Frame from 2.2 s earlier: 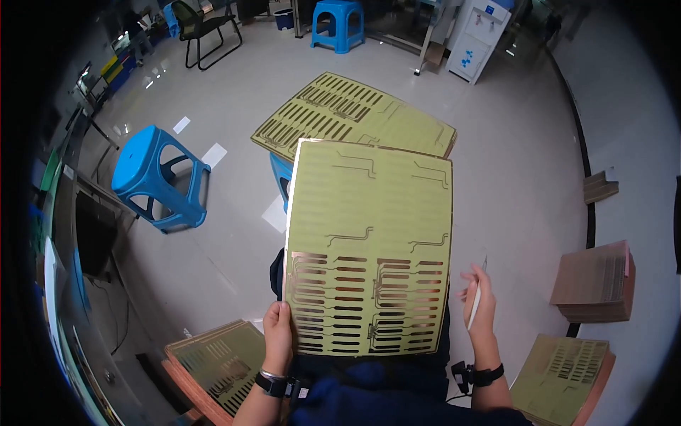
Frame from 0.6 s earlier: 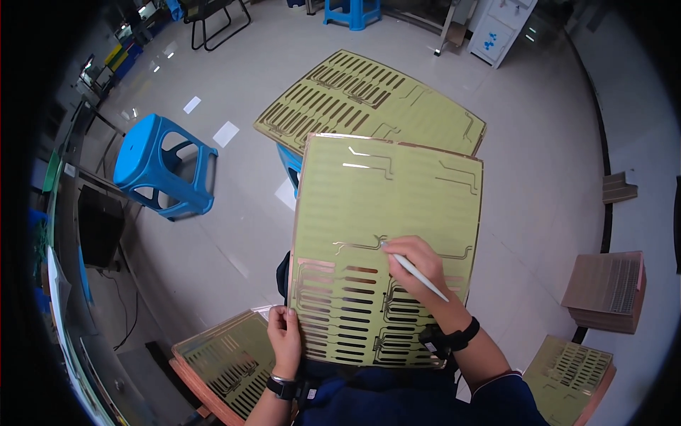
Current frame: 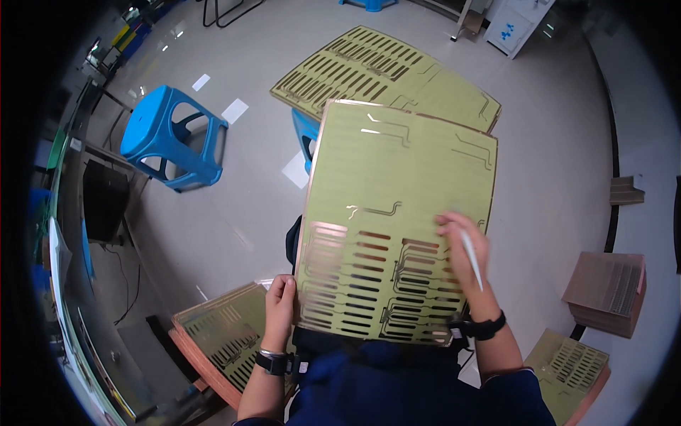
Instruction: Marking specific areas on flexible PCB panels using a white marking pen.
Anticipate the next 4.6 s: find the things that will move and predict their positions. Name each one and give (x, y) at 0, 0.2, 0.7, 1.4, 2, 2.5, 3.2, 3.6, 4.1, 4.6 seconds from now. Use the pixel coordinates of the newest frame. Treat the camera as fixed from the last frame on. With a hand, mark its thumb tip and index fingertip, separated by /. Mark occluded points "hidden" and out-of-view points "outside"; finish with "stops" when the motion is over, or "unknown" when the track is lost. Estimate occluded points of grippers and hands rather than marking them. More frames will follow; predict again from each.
green and copper PCB panel: (395, 226) (397, 226) (400, 231) (408, 222) (398, 213) (388, 215) (410, 154) (378, 185) stops
white marking pen: (470, 256) (500, 275) (496, 297) (509, 304) (507, 304) (483, 279) (480, 282) (517, 267) (492, 296) (438, 318)
left hand: (290, 280)/(294, 285) (293, 286)/(299, 291) (289, 270)/(299, 279) (281, 269)/(294, 276) (274, 272)/(288, 281) (270, 261)/(277, 271) (286, 257)/(290, 231) (258, 227)/(267, 220) (322, 271)/(320, 253) (386, 317)/(384, 315)
right hand: (448, 227)/(443, 217) (491, 250)/(489, 239) (492, 278)/(491, 261) (506, 280)/(504, 261) (500, 277)/(495, 258) (474, 258)/(469, 242) (472, 251)/(468, 226) (512, 246)/(507, 232) (471, 285)/(464, 276) (410, 320)/(407, 313)

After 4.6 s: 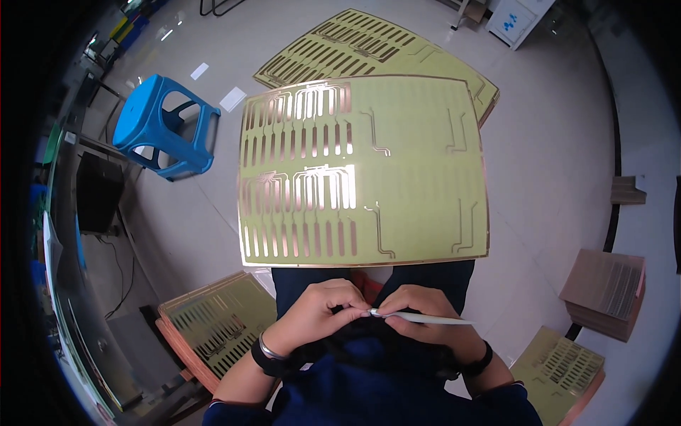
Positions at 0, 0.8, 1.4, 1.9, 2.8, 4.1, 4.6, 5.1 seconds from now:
white marking pen: (420, 317) (402, 278) (428, 268) (440, 278) (439, 277) (429, 272) (435, 248) (435, 248)
left hand: (365, 314)/(364, 311) (352, 283)/(367, 262) (349, 278)/(362, 260) (342, 240)/(346, 205) unknown
right hand: (390, 318)/(387, 311) (384, 268)/(377, 256) (403, 254)/(403, 242) (420, 265)/(421, 256) (418, 263)/(421, 255) (409, 258)/(409, 251) (415, 235)/(418, 226) (415, 233)/(418, 226)

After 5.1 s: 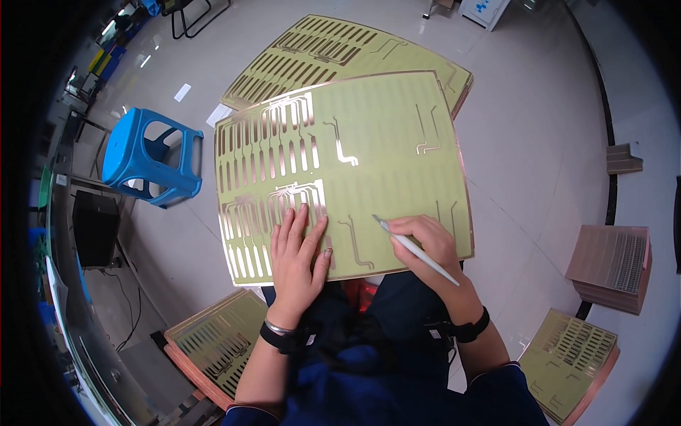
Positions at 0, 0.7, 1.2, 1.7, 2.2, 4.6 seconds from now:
white marking pen: (417, 251) (418, 250) (418, 251) (430, 238) (438, 280) (434, 289)
right hand: (395, 239)/(397, 231) (395, 239)/(397, 230) (395, 238)/(397, 230) (407, 232)/(409, 225) (418, 270)/(419, 261) (410, 277)/(415, 275)

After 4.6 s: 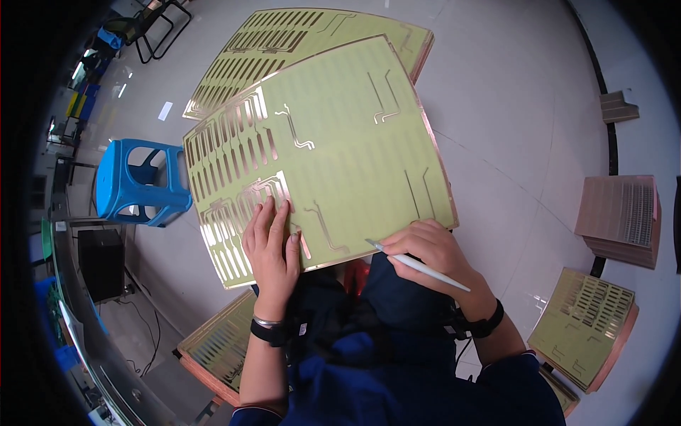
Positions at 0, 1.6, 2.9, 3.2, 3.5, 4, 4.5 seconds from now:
white marking pen: (419, 266) (435, 258) (444, 245) (444, 245) (438, 255) (488, 198) (447, 150)
right hand: (393, 256)/(395, 253) (410, 248)/(410, 242) (419, 231)/(421, 223) (419, 232)/(421, 223) (409, 238)/(404, 227) (479, 177)/(483, 159) (424, 137)/(413, 131)

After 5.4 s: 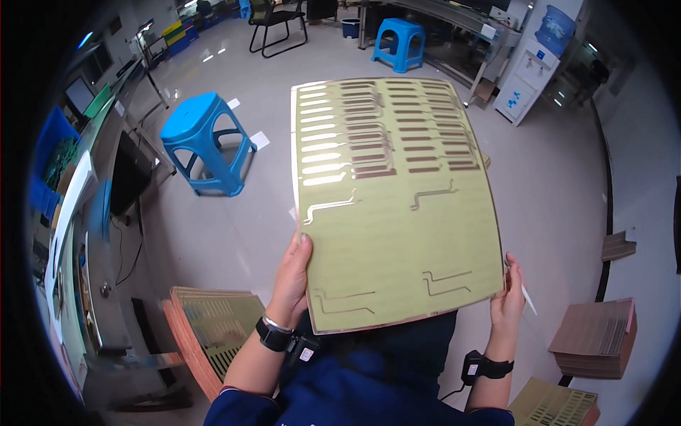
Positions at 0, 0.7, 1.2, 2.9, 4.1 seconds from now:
green and copper PCB panel: (396, 200) (412, 215) (408, 208) (400, 213) (367, 217)
white marking pen: (525, 292) (525, 301) (513, 299) (493, 299) (457, 328)
left hand: (306, 236)/(318, 221) (303, 240)/(333, 234) (302, 241)/(323, 242) (290, 239)/(311, 246) (281, 241)/(289, 251)
right hand: (518, 264)/(507, 253) (512, 272)/(499, 266) (500, 269)/(489, 262) (484, 272)/(478, 263) (440, 315)/(445, 307)

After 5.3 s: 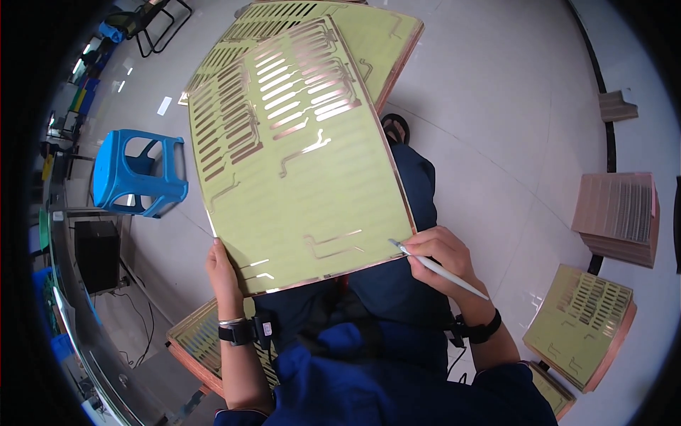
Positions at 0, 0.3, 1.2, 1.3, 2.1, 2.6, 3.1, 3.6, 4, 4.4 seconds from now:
white marking pen: (439, 271) (445, 257) (327, 267) (322, 266) (327, 261) (441, 216) (446, 197) (460, 157) (469, 178) (474, 194)
left hand: (214, 240)/(231, 241) (212, 246)/(232, 243) (228, 243)/(251, 241) (234, 243)/(255, 243) (234, 244)/(255, 247) (230, 254)/(250, 252) (235, 253)/(251, 262) (229, 257)/(244, 267) (230, 258)/(245, 269) (235, 261)/(250, 269)
right hand: (410, 256)/(413, 250) (422, 248)/(424, 239) (305, 258)/(298, 250) (302, 256)/(294, 248) (302, 252)/(296, 244) (419, 185)/(414, 165) (425, 171)/(430, 144) (423, 120)/(408, 120) (439, 137)/(424, 137) (448, 155)/(434, 156)

